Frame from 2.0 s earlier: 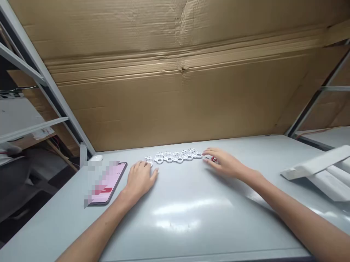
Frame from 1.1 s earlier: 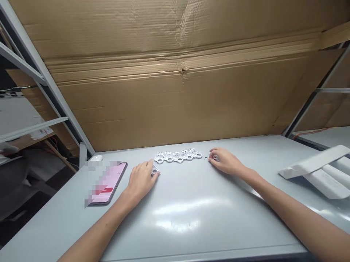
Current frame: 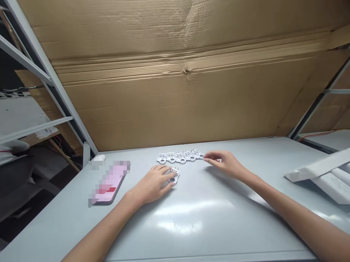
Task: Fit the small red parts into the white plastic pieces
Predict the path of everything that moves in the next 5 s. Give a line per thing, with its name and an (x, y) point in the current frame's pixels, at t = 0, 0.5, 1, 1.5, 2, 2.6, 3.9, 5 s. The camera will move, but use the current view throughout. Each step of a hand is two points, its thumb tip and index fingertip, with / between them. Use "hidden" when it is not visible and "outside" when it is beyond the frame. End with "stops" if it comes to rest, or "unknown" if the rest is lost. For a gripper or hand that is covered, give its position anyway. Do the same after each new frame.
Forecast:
white plastic ring piece: (175, 175) (181, 177) (185, 175) (189, 176) (192, 178) (190, 177) (151, 160) (154, 157)
left hand: (174, 183)/(180, 177) (179, 187)/(184, 184) (185, 195)/(190, 181) (184, 197)/(187, 181) (185, 197)/(190, 180) (184, 192)/(189, 182) (151, 164)/(152, 160) (169, 175)/(167, 162)
right hand: (204, 159)/(204, 162) (197, 162)/(194, 164) (196, 163)/(194, 164) (197, 170)/(192, 172) (196, 175)/(190, 178) (197, 179)/(190, 180) (193, 182)/(188, 179) (196, 178)/(193, 178)

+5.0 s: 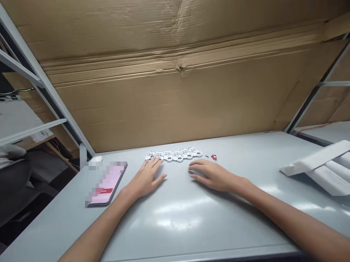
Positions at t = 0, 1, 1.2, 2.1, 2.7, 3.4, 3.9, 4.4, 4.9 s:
white plastic ring piece: (159, 155) (163, 171) (163, 170) (179, 182) (180, 182) (182, 182) (183, 182) (177, 183) (177, 185)
small red part: hidden hidden hidden (190, 166) (188, 165) (185, 175) hidden hidden hidden
left hand: (165, 175)/(164, 162) (165, 176)/(168, 167) (164, 177)/(166, 166) (178, 186)/(181, 177) (177, 186)/(182, 178) (182, 187)/(182, 179) (181, 189)/(182, 176) (180, 193)/(179, 178) (181, 194)/(178, 181)
right hand: (192, 176)/(189, 176) (213, 159)/(214, 162) (208, 154)/(207, 157) (191, 165)/(191, 169) (191, 167)/(187, 168) (186, 176)/(184, 179) (186, 180)/(182, 183) (189, 190)/(178, 183) (188, 189)/(177, 184)

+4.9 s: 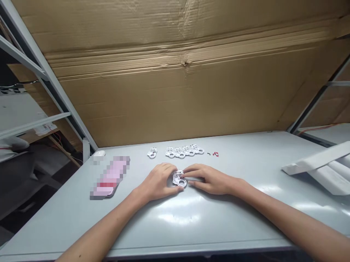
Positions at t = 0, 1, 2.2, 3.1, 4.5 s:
white plastic ring piece: (179, 179) (160, 156) stops
white plastic ring piece: (171, 153) (171, 153) (173, 160) (174, 162) (178, 164)
small red part: hidden hidden hidden (209, 143) (196, 159)
left hand: (183, 188)/(179, 176) (161, 160)/(160, 152) (177, 178)/(182, 169) (174, 176)/(178, 168) (177, 180)/(179, 169)
right hand: (190, 184)/(179, 179) (190, 182)/(182, 177) (214, 152)/(212, 153) (207, 143)/(207, 148) (195, 159)/(194, 163)

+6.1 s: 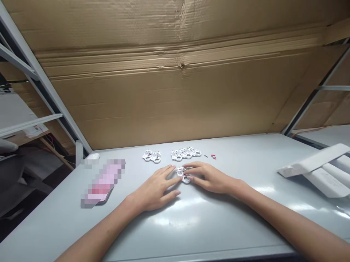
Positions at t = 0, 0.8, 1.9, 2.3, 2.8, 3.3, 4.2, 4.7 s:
white plastic ring piece: (183, 175) (167, 165) (164, 157) stops
white plastic ring piece: (177, 155) (177, 155) (177, 155) (177, 155) (176, 155) (176, 168) stops
small red part: hidden hidden hidden hidden hidden hidden (212, 148) (189, 160)
left hand: (178, 194)/(184, 179) (172, 185)/(174, 172) (167, 173)/(166, 159) (166, 171)/(164, 159) (176, 182)/(176, 172) (173, 181)/(175, 168) (171, 183)/(175, 173) unknown
right hand: (190, 179)/(180, 177) (190, 175)/(184, 172) (190, 177)/(183, 176) (190, 177)/(183, 175) (182, 177)/(176, 162) (195, 165)/(187, 161) (214, 150)/(212, 152) (193, 162)/(188, 161)

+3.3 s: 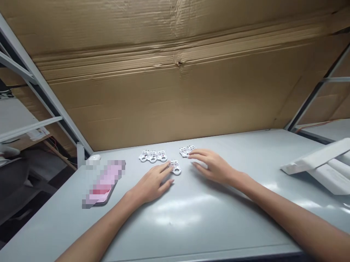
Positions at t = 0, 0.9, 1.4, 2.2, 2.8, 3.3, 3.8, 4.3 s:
white plastic ring piece: (176, 167) (176, 168) (176, 169) (176, 170) (184, 178) (184, 178) (184, 178) (179, 173)
small red part: hidden (212, 147) (189, 159) (185, 166) hidden hidden hidden hidden
right hand: (195, 164)/(186, 161) (214, 148)/(212, 150) (192, 161)/(188, 160) (189, 162)/(188, 164) (188, 166)/(187, 169) (185, 172)/(185, 174) (186, 173)/(184, 180) (188, 179)/(179, 171)

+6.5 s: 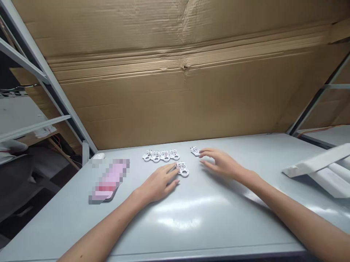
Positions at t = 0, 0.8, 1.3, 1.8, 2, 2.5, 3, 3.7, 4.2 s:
small red part: hidden (215, 155) (205, 149) (198, 156) (196, 157) (192, 163) (191, 162) (191, 166) hidden
left hand: (178, 182)/(182, 171) (178, 182)/(181, 171) (178, 182)/(181, 172) (178, 182)/(181, 173) (178, 182)/(182, 173) (179, 182)/(182, 173) (178, 182)/(181, 172) (177, 182)/(184, 173) (183, 188)/(190, 178)
right hand: (202, 161)/(198, 160) (218, 158)/(214, 160) (204, 150)/(204, 153) (201, 155)/(198, 155) (198, 159)/(196, 159) (195, 164)/(191, 166) (196, 161)/(192, 162) (192, 163)/(192, 167) (191, 171)/(188, 172)

